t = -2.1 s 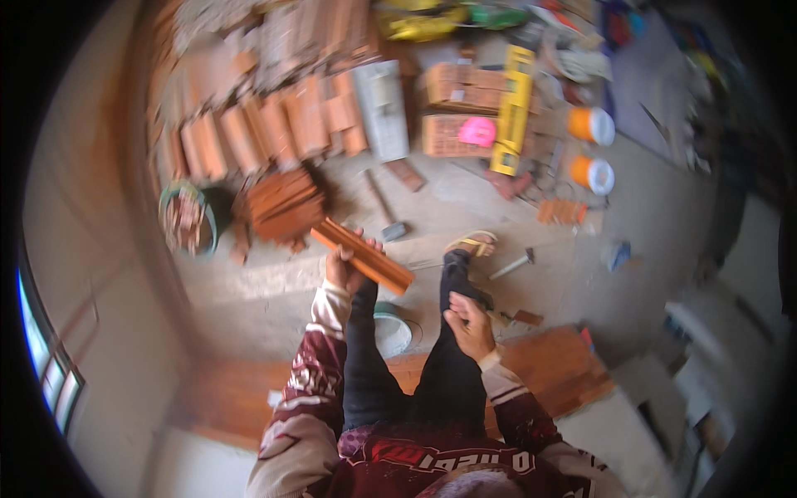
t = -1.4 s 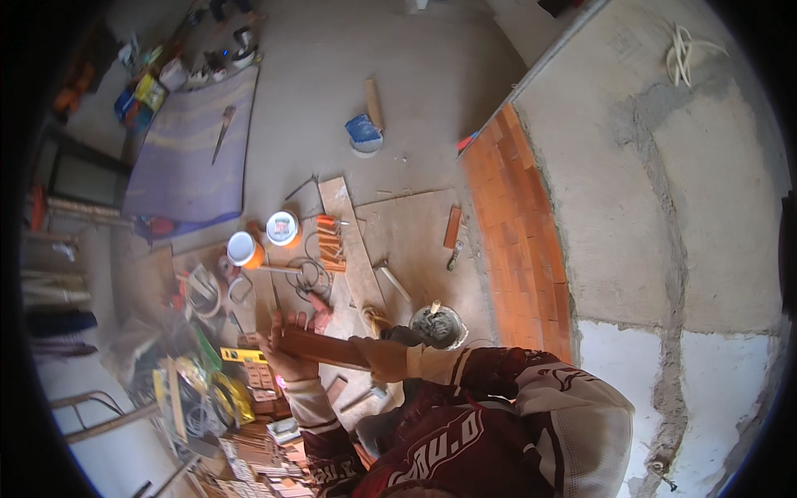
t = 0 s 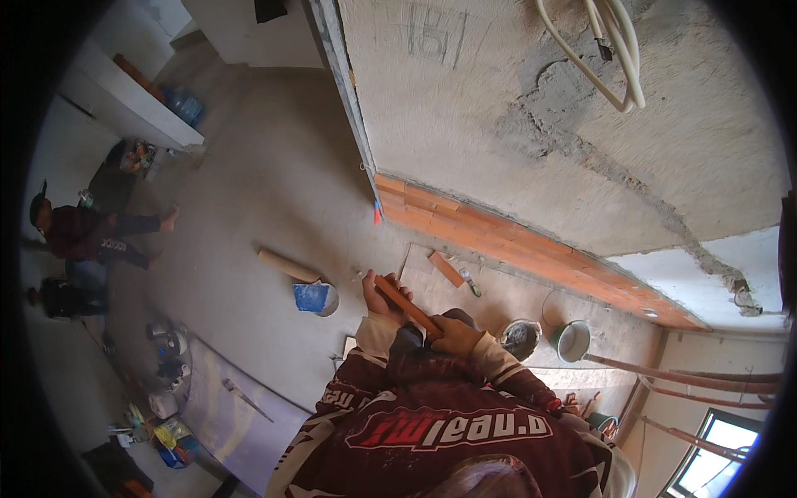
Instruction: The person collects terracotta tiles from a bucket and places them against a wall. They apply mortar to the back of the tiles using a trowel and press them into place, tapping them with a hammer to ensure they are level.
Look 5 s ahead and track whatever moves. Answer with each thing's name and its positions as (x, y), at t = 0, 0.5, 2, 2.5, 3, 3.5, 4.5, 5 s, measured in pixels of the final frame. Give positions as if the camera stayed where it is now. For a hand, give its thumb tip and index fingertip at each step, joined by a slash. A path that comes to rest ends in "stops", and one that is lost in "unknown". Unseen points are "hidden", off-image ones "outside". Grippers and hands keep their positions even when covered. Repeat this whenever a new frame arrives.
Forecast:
long ribbed terracotta tile: (407, 306) (410, 310) (412, 202) (409, 183) (409, 180) stops
left hand: (370, 272)/(393, 275) (369, 274)/(376, 279) (381, 206)/(377, 193) (379, 185)/(375, 172) (381, 179)/(374, 168) (383, 178)/(375, 169) (378, 175)/(370, 168) (378, 172)/(368, 165)
right hand: (434, 345)/(429, 324) (442, 339)/(434, 316) (436, 216)/(446, 207) (435, 196)/(448, 188) stops

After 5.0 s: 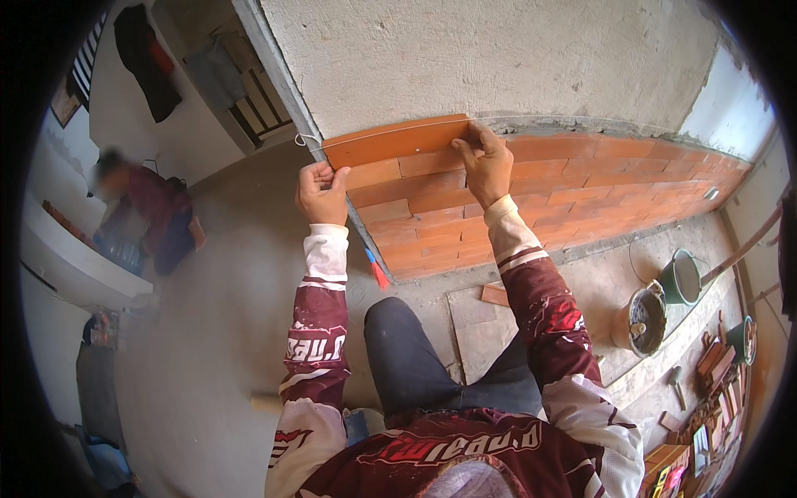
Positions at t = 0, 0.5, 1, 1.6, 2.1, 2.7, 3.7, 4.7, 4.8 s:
left hand: (347, 168)/(325, 163) (351, 168)/(330, 164) (351, 169)/(336, 161) (350, 170)/(336, 166) (350, 169)/(338, 165) (349, 171)/(338, 165) (348, 170)/(337, 165) (414, 336)/(378, 314) (415, 337)/(378, 315)
right hand: (457, 141)/(470, 122) (462, 143)/(476, 123) (466, 147)/(474, 130) (464, 149)/(473, 131) (462, 147)/(472, 131) (462, 147)/(471, 131) (462, 149)/(472, 133) (555, 312)/(571, 299) (553, 316)/(571, 303)

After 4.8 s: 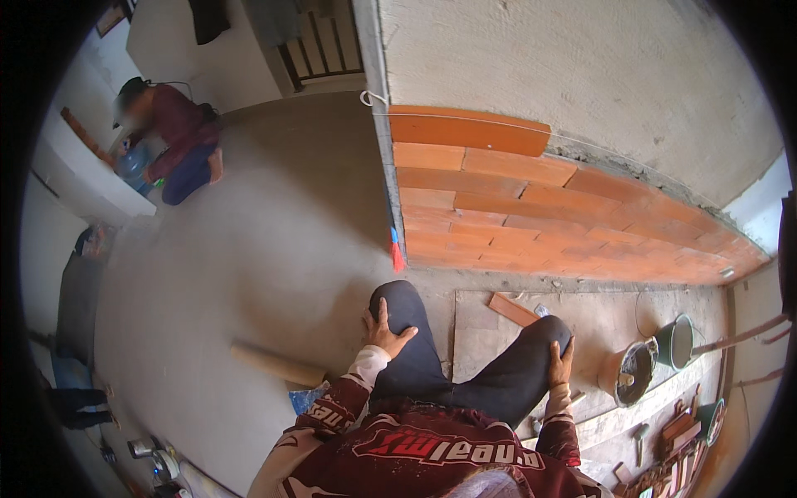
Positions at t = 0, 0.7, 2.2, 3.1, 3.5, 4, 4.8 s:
left hand: (413, 329)/(380, 297) (421, 319)/(408, 295) (436, 306)/(421, 272) (412, 310)/(398, 282) (413, 305)/(406, 283) (394, 309)/(389, 299) (434, 128)/(432, 102)
right hand: (554, 343)/(573, 335) (531, 375)/(558, 362) (536, 374)/(566, 362) (532, 387)/(517, 380) (522, 390)/(524, 385) (593, 377)/(607, 384) (554, 168)/(563, 155)

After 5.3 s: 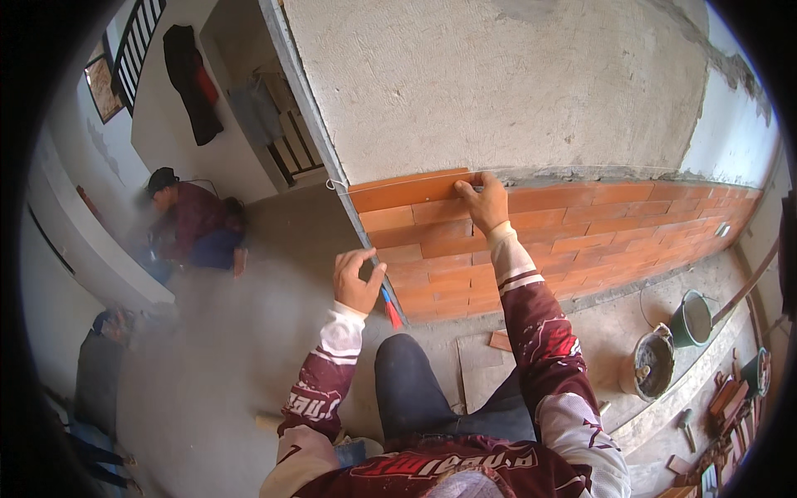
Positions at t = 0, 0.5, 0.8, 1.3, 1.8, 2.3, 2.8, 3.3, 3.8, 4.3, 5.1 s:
long ribbed terracotta tile: (410, 190) (417, 190) (440, 219) (464, 372) (451, 352) (454, 364) (461, 367) (473, 366) (470, 360) (492, 348) (615, 322)
wooden-handled mortar trowel: (645, 370) (645, 370) (645, 370) (645, 370) (645, 370) (663, 367) (650, 380) (647, 375) (647, 373) (649, 389) (648, 349)
left hand: (382, 266)/(373, 253) (387, 306)/(382, 295) (391, 307)/(399, 305) (425, 364)/(444, 377) (418, 363)/(425, 363) (423, 371)/(427, 370) (430, 371)/(433, 371) (444, 369)/(447, 370) (438, 363)/(441, 364) (462, 346)/(465, 349) (606, 315)/(604, 316)
right hand: (460, 182)/(470, 180) (467, 181)/(469, 181) (492, 205)/(486, 208) (516, 364)/(514, 355) (632, 353)/(646, 353) (667, 365)/(669, 364) (653, 383)/(656, 380) (656, 378)/(655, 381) (657, 375)/(653, 380) (656, 410)/(649, 411) (614, 378)/(634, 376)

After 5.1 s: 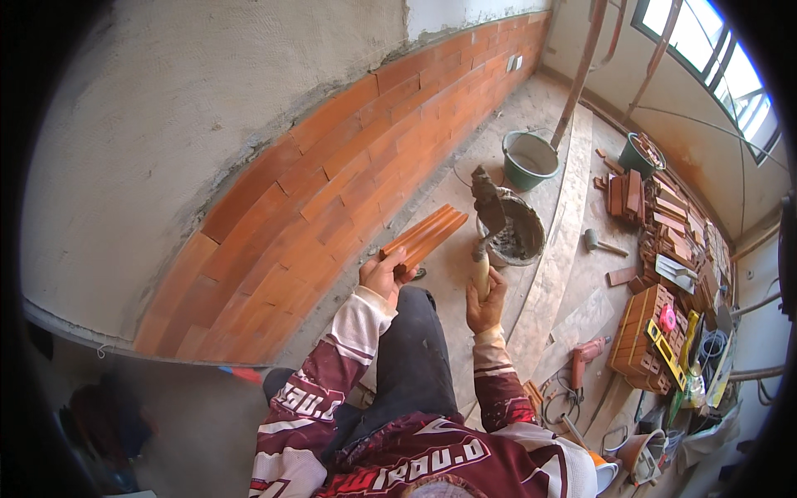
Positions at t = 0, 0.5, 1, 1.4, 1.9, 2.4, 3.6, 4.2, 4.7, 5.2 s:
long ribbed terracotta tile: (422, 240) (415, 228) (414, 237) (378, 243) (347, 301) (327, 335) (392, 277) (460, 209) (448, 206) (414, 220)
wooden-handled mortar trowel: (484, 237) (461, 264) (454, 237) (487, 282) (527, 233) (517, 242) (539, 250) (513, 235) (470, 261) (473, 242)
left hand: (400, 248)/(402, 249) (391, 238)/(391, 237) (384, 255)/(386, 249) (354, 265)/(354, 258) (315, 331)/(320, 324) (299, 368)/(304, 361) (363, 298)/(367, 294) (445, 217)/(444, 217) (425, 214)/(426, 214) (390, 238)/(389, 233)
right hand: (469, 285)/(490, 269) (465, 310)/(475, 295) (486, 282)/(473, 269) (519, 304)/(510, 304) (528, 235)/(533, 236) (524, 247)/(530, 238) (551, 260)/(545, 267) (509, 275)/(519, 262) (465, 288)/(480, 278) (490, 284)/(484, 275)

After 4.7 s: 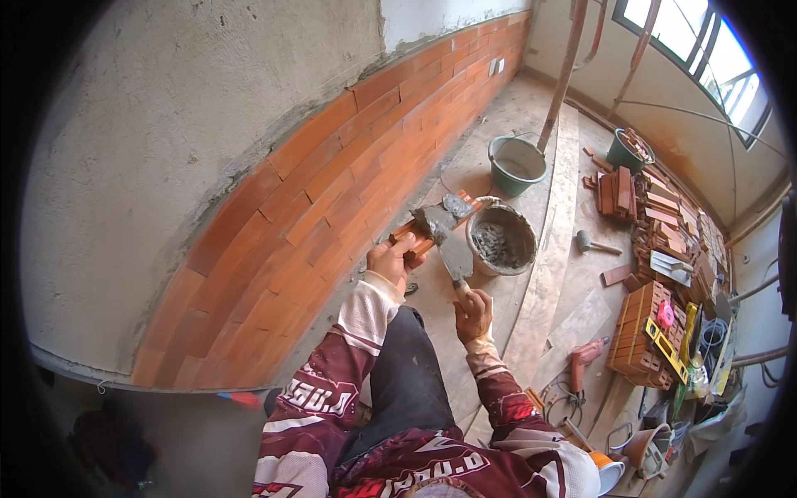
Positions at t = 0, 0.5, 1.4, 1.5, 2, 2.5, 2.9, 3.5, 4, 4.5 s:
long ribbed terracotta tile: (433, 224) (399, 240) (376, 261) (372, 264) (375, 279) (346, 298) (337, 322) (351, 322) (363, 322) (368, 315)
wooden-handled mortar trowel: (460, 276) (461, 259) (420, 307) (420, 320) (432, 292) (517, 258) (500, 246) (503, 247) (515, 253) (520, 245)
left hand: (410, 234)/(411, 233) (376, 260)/(375, 255) (357, 290)/(358, 285) (354, 292)/(355, 287) (345, 302)/(350, 295) (318, 328)/(321, 319) (309, 351)/(314, 344) (321, 351)/(325, 343) (330, 346)/(335, 339) (339, 336)/(345, 330)
right hand: (457, 303)/(471, 293) (481, 301)/(474, 290) (456, 326)/(456, 317) (456, 333)/(455, 327) (464, 316)/(454, 317) (521, 263)/(532, 266) (506, 251)/(514, 245) (515, 250)/(523, 259) (525, 254)/(536, 259) (532, 252)/(533, 266)

